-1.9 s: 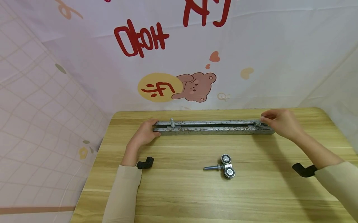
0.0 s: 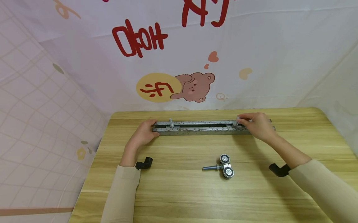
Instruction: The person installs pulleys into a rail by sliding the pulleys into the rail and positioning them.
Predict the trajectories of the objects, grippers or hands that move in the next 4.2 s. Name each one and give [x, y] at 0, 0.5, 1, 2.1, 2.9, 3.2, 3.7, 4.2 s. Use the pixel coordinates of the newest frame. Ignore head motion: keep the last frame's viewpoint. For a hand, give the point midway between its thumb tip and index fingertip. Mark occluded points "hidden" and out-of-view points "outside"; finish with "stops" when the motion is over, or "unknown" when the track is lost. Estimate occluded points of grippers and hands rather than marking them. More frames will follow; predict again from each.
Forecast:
metal four-wheel pulley with bolt: [235, 123] [233, 123] [227, 123] [218, 123] [214, 123] stops
right hand: [239, 119] [236, 119] [230, 119] [220, 119] [215, 119] [214, 119] [222, 116] [220, 134]

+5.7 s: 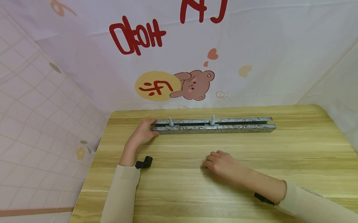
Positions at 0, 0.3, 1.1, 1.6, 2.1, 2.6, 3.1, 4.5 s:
metal four-wheel pulley with bolt: hidden hidden [231, 169] [237, 163] [238, 162] [243, 157] [253, 152] [283, 134]
right hand: [206, 169] [209, 169] [224, 164] [239, 159] [245, 158] [253, 154] [263, 147] [297, 127]

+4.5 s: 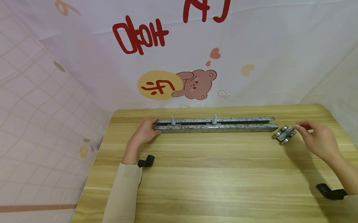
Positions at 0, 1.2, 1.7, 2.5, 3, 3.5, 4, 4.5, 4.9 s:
metal four-wheel pulley with bolt: [285, 134] [287, 124] [283, 123] [279, 123] [275, 123] [269, 122] [263, 122] [260, 122] [258, 122]
right hand: [299, 126] [298, 114] [292, 114] [287, 115] [282, 115] [276, 116] [268, 116] [266, 117] [265, 116]

